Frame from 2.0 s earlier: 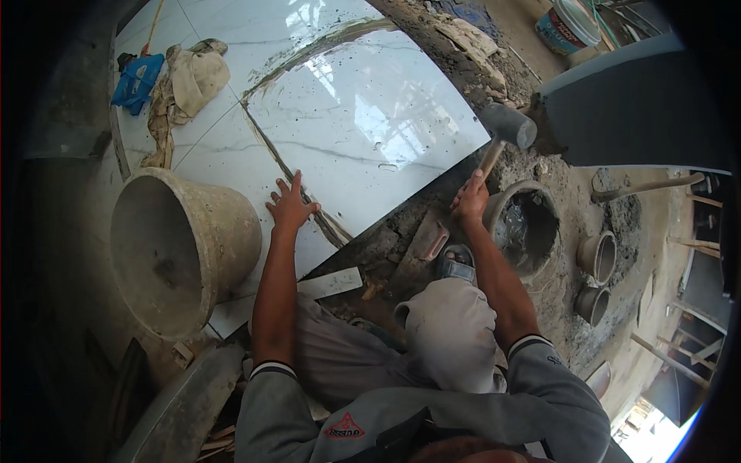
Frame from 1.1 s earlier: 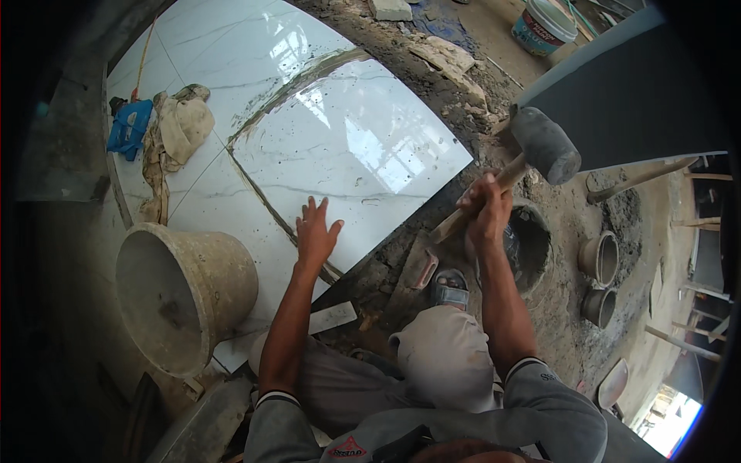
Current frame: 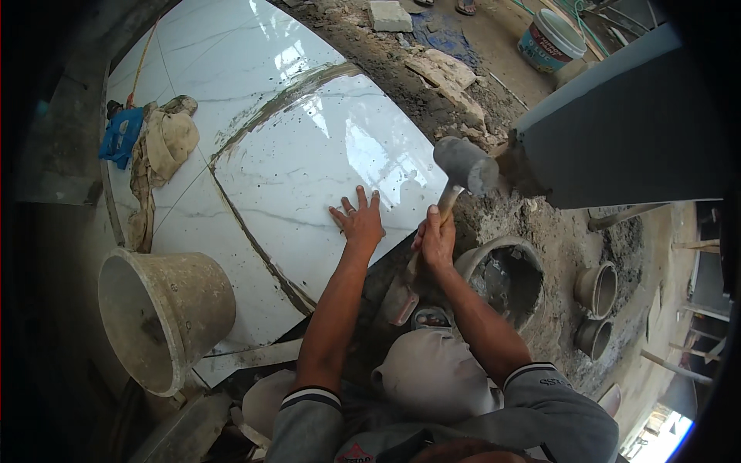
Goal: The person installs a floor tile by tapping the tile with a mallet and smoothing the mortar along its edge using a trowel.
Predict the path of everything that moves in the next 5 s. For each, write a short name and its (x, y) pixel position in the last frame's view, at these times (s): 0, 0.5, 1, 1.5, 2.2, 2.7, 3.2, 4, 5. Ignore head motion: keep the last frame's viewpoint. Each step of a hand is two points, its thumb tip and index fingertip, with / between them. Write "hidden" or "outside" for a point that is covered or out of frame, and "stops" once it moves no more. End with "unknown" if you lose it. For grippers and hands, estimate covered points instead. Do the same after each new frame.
rubber mallet with wooden handle: (455, 188) (425, 148) (413, 134) (408, 141) (424, 122) (434, 124) (436, 124) (411, 133) (440, 112)
right hand: (435, 203)/(432, 210) (414, 176)/(404, 194) (416, 156)/(410, 176) (413, 153)/(404, 175) (415, 151)/(405, 173) (422, 160)/(410, 181) (431, 156)/(423, 177) (418, 161)/(412, 181) (425, 152)/(417, 173)

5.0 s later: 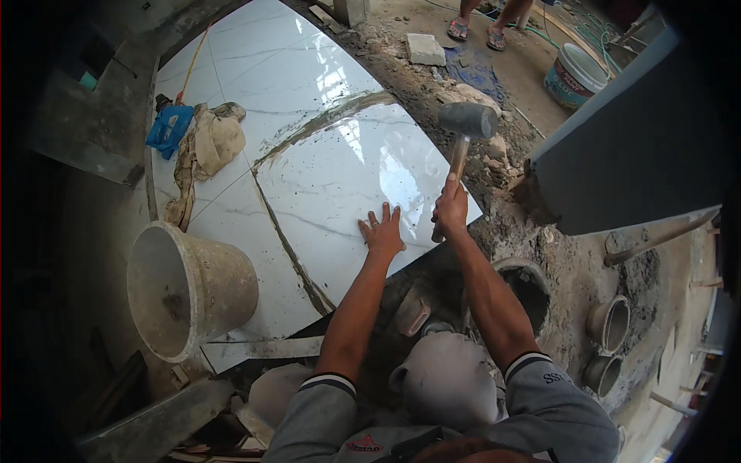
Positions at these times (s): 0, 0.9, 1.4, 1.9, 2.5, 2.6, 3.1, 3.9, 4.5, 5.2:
rubber mallet with wooden handle: (462, 142) (555, 325) (585, 356) (628, 369) (489, 225) (472, 220) (492, 214) (473, 158) (483, 160) (482, 202)
small bucket of wet mortar: (522, 293) (517, 313) (528, 355) (558, 371) stops
left hand: (402, 248)/(396, 207) (487, 301)/(491, 283) (507, 352)/(510, 335) (488, 324)/(494, 313) unknown
right hand: (447, 177)/(440, 196) (527, 350)/(539, 343) (555, 379)/(565, 372) (585, 380)/(589, 376) (485, 256)/(488, 257) (481, 256)/(486, 259) (480, 245)/(482, 248) (469, 205)/(470, 209) (470, 200)/(472, 205) (487, 235)/(490, 241)

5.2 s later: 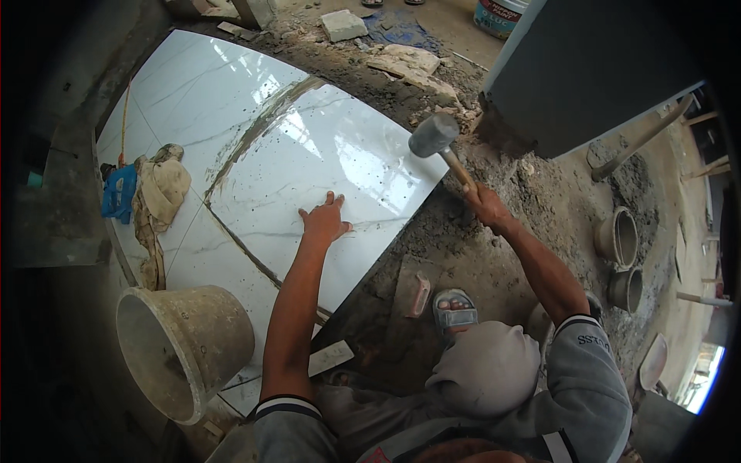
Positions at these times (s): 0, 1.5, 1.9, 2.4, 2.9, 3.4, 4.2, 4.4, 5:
rubber mallet with wooden handle: (446, 153) (460, 165) (443, 163) (446, 175) (461, 166) (472, 150) (433, 157) (435, 176) (442, 176)
right hand: (463, 185)/(469, 191) (462, 202)/(467, 209) (463, 200)/(465, 205) (459, 207)/(462, 216) (464, 202)/(464, 213) (469, 195)/(465, 205) (454, 202)/(456, 211) (454, 207)/(458, 212) (454, 210)/(456, 217)

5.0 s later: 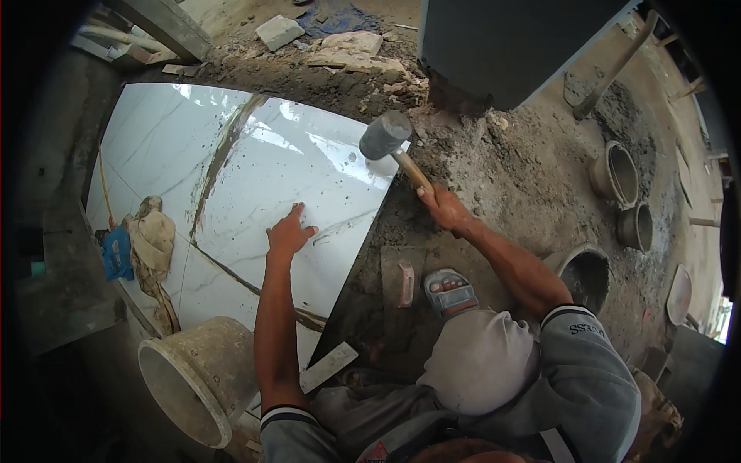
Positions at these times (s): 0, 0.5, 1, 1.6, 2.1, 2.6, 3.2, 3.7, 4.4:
rubber mallet with wooden handle: (399, 155) (406, 140) (392, 149) (396, 162) (415, 133) (397, 132) (412, 117) (395, 130) (432, 120)
left hand: (311, 233)/(296, 206) (271, 256)/(251, 230) (265, 293)/(237, 277) (274, 289)/(246, 272) (273, 285)/(245, 269) (272, 292)/(244, 273) stops
right hand: (419, 188)/(427, 193) (419, 192)/(420, 202) (418, 188)/(423, 196) (422, 187)/(432, 199) (420, 185)/(426, 197) (419, 179)/(426, 194) (429, 172)/(431, 189) (424, 168)/(426, 179) (432, 166)/(431, 175)

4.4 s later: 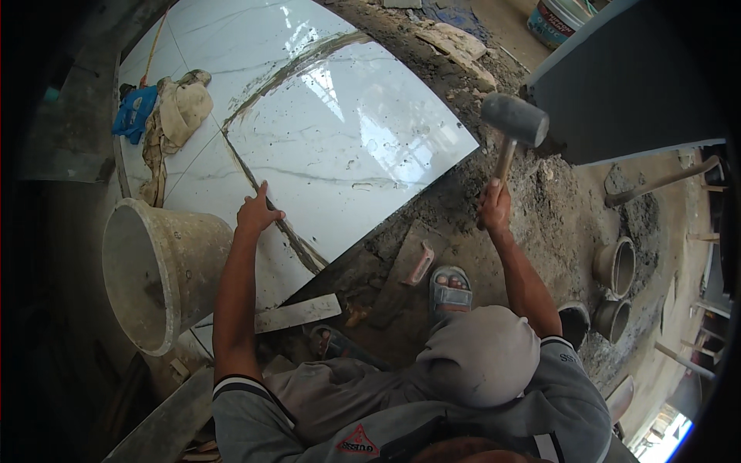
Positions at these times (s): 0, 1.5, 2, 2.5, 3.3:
rubber mallet with wooden handle: (509, 141) (440, 107) (484, 107) (489, 130) (481, 120)
right hand: (492, 177)/(483, 184) (454, 128)/(455, 138) (475, 142)/(473, 151) (477, 168)/(477, 172) (472, 163)/(470, 172)

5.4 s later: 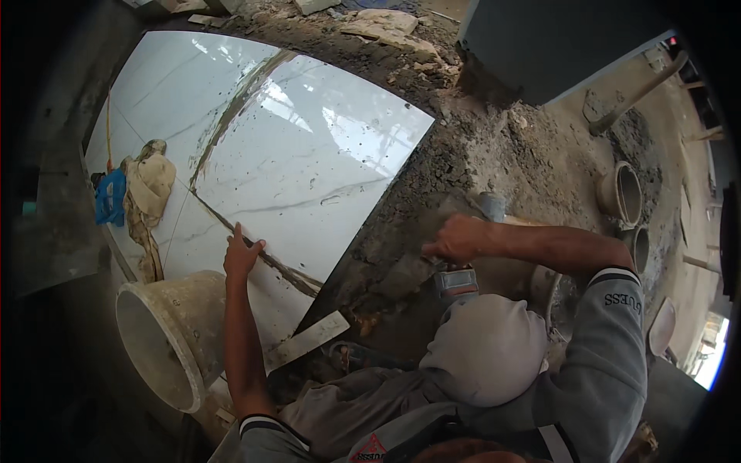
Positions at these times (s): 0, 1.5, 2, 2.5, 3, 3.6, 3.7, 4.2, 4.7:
flat rectangular trowel with pink handle: (419, 262) (490, 162) (475, 158) (496, 138) (482, 141) (472, 127) (470, 123) (427, 98) (476, 143)
left hand: (264, 242)/(237, 221) (322, 205)/(299, 172) (327, 204)/(307, 172) (308, 204)/(287, 176) (260, 256)/(231, 235) (248, 255)/(223, 243) unknown
right hand: (442, 255)/(440, 249) (479, 152)/(489, 164) (467, 143)/(475, 160) (496, 148)/(503, 139) (493, 152)/(494, 147) (487, 147)/(489, 145) (478, 144)/(480, 141) (436, 119)/(439, 116) (498, 160)/(497, 157)

